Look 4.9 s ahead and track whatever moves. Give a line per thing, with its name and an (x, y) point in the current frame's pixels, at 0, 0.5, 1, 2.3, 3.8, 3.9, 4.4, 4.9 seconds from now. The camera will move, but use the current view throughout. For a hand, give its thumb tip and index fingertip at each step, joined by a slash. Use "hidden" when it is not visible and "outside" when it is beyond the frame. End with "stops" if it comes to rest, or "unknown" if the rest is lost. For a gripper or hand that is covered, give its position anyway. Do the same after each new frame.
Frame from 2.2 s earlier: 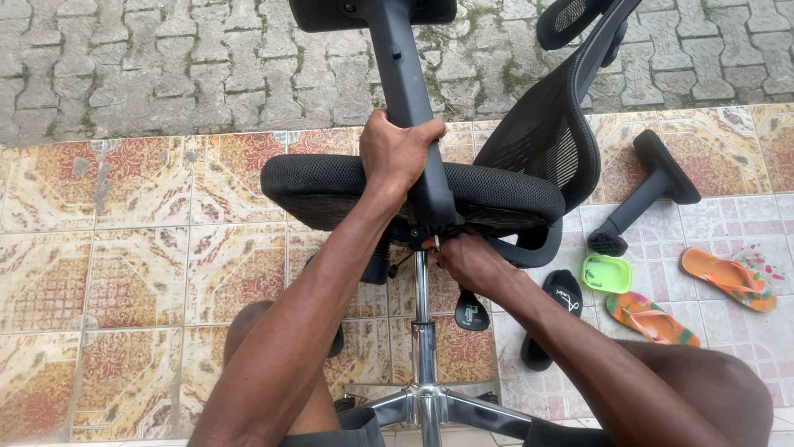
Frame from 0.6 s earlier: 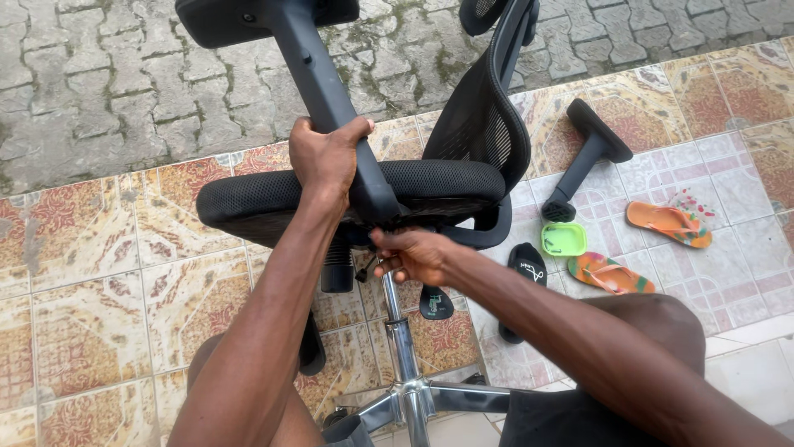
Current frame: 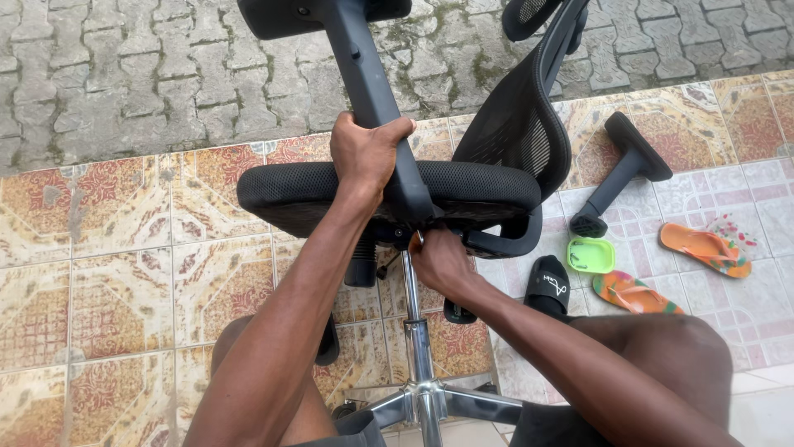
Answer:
black chair armrest: (367, 84) (375, 87) (382, 94) (321, 98) (325, 117) (327, 119) (337, 129) (339, 133)
silver hex key: (419, 237) (414, 245) hidden (461, 196) (451, 172) (452, 173) (444, 186) (434, 201)
left hand: (409, 125)/(375, 122) (412, 137)/(381, 127) (408, 157)/(384, 135) (350, 114)/(352, 127) (338, 97)/(337, 108) (338, 99)/(339, 108) (347, 100)/(346, 113) (353, 101)/(355, 116)
right hand: (419, 241)/(424, 260) (412, 257)/(425, 262) (423, 259)/(430, 261) (448, 216)/(437, 184) (438, 196)/(433, 193) (439, 196)/(429, 189) (427, 219)/(438, 219) (446, 211)/(446, 228)

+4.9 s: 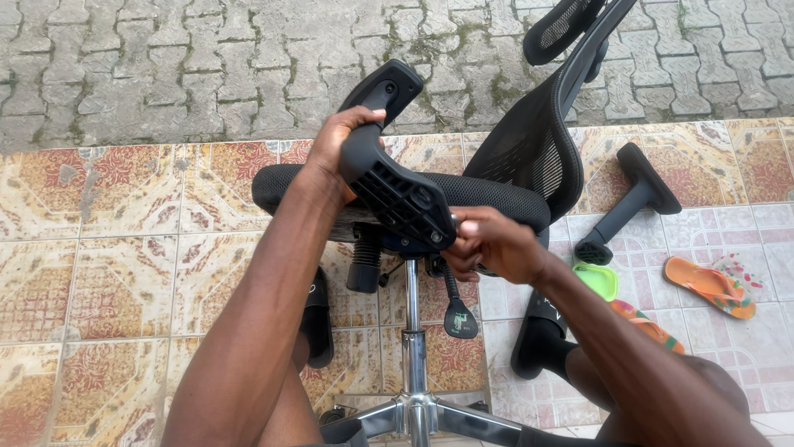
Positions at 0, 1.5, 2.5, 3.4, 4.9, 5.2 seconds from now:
black chair armrest: (366, 144) (360, 140) (365, 144) (453, 164) stops
silver hex key: (455, 219) (451, 204) (449, 215) (504, 177) (492, 184) (487, 191)
left hand: (382, 113)/(381, 128) (368, 109)/(367, 126) (377, 112)/(380, 133) (463, 144)/(430, 164) (408, 131)/(400, 167) (412, 137)/(398, 171)
right hand: (467, 230)/(464, 247) (453, 206)/(450, 237) (448, 222)/(447, 249) (496, 205)/(484, 196) (485, 201)/(481, 221) (482, 207)/(472, 224)

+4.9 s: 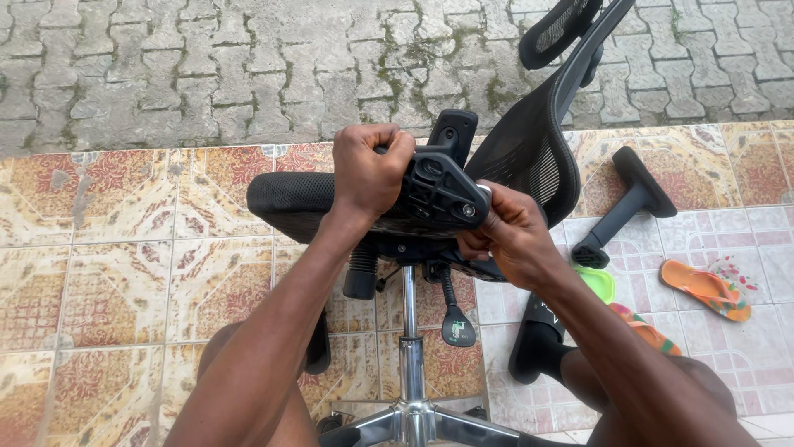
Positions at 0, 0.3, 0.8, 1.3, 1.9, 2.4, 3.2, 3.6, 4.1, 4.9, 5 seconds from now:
black chair armrest: (442, 166) (442, 168) (435, 169) (441, 170) (447, 169) (447, 163) (448, 181) (442, 182) (438, 179) (427, 180) (426, 180)
silver hex key: (484, 190) (479, 197) (474, 201) (490, 195) hidden hidden (526, 215) (487, 217) hidden hidden hidden
left hand: (400, 137)/(392, 172) (405, 143)/(391, 177) (403, 142)/(396, 177) (403, 144)/(393, 178) (406, 143)/(405, 167) (416, 131)/(414, 174) (456, 158)/(422, 188) (432, 137)/(399, 185) (418, 141)/(398, 180) (412, 155)/(383, 178) (414, 157)/(379, 177)
right hand: (477, 207)/(474, 227) (474, 213)/(465, 229) (463, 225)/(475, 241) (484, 208)/(487, 233) (514, 172)/(488, 176) (538, 177)/(518, 190) (514, 204)/(500, 221) (487, 219)/(483, 238) (488, 225)/(471, 239) (465, 240)/(455, 261) (463, 241)/(453, 261)

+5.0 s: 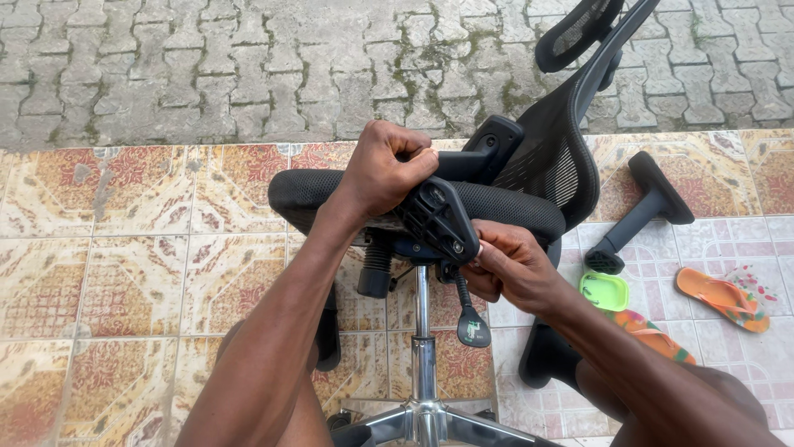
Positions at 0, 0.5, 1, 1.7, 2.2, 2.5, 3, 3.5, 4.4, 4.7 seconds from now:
black chair armrest: (444, 181) (450, 180) (450, 177) (458, 174) (463, 173) (451, 164) (419, 145) (424, 144) (413, 148) (411, 148)
silver hex key: hidden hidden hidden hidden hidden hidden (528, 213) (538, 183) (516, 179) (516, 179)
left hand: (432, 157)/(397, 177) (432, 156)/(407, 182) (428, 149)/(407, 177) (434, 152)/(414, 180) (429, 146)/(414, 178) (498, 207)/(478, 168) (490, 213)/(505, 175) (488, 166)/(500, 134) (500, 165)/(504, 145) (495, 163)/(502, 150)
right hand: (480, 243)/(469, 263) (483, 243)/(476, 261) (478, 228)/(480, 250) (483, 235)/(482, 256) (500, 231)/(499, 253) (526, 190)/(517, 211) (531, 199)/(532, 194) (534, 204)/(529, 218) (517, 198)/(513, 202) (524, 197)/(509, 199)

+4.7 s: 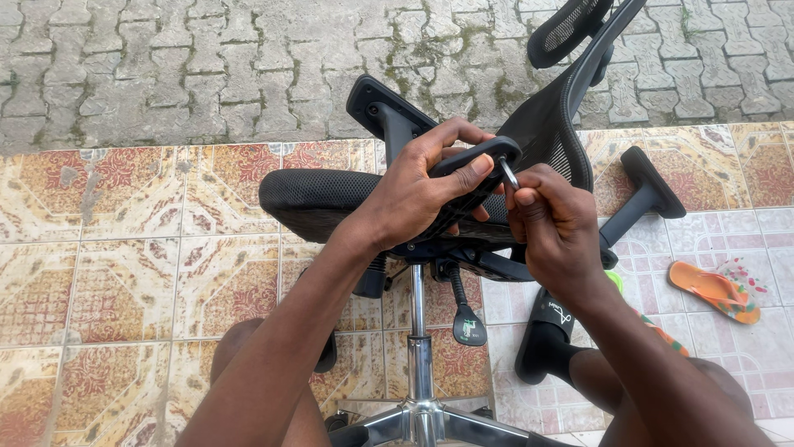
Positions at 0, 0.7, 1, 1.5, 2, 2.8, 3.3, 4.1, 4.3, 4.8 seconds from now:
silver hex key: (510, 176) (513, 189) (515, 182) (513, 182) (521, 177) (515, 184) (513, 184) (513, 190) (509, 189) (492, 195)
left hand: (489, 160)/(496, 147) (496, 173)/(498, 161) (493, 171)/(495, 160) (493, 168)/(497, 157) (497, 178)/(491, 168) (492, 174)/(494, 162) (496, 174)/(493, 162) (507, 181)/(510, 161) (505, 179)/(510, 155) (499, 179)/(517, 144)
right hand: (518, 194)/(503, 197) (521, 198)/(517, 199) (521, 193)/(519, 194) (519, 191)/(511, 198) (536, 182)/(519, 186) (524, 205)/(509, 201) (520, 203)/(504, 208) (534, 199)/(546, 187) (536, 193)/(568, 203) (495, 212)/(498, 214)

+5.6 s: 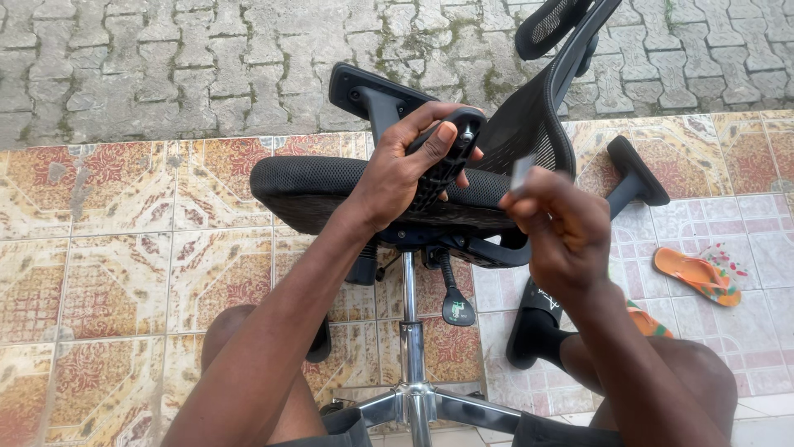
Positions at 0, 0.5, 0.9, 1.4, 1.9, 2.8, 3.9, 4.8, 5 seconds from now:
black chair armrest: (390, 127) (392, 125) (387, 121) (475, 107) (647, 127) (604, 144) (577, 153) stops
silver hex key: (520, 174) (498, 181) (484, 186) (719, 168) (678, 224) (682, 219) hidden (441, 257) (439, 225)
left hand: (451, 131)/(473, 118) (470, 149)/(484, 141) (465, 138)/(470, 127) (563, 203)/(585, 181) (689, 214)/(723, 212) (617, 211)/(630, 214) (582, 215)/(578, 211) (399, 267)/(386, 257) (409, 255)/(405, 243)
right hand: (517, 198)/(511, 198) (506, 131)/(483, 165) (475, 204)/(473, 225) (697, 172)/(682, 183) (660, 226)/(657, 233) (681, 216)/(660, 223) (596, 178)/(594, 184) (450, 266)/(452, 253) (442, 240)/(436, 237)

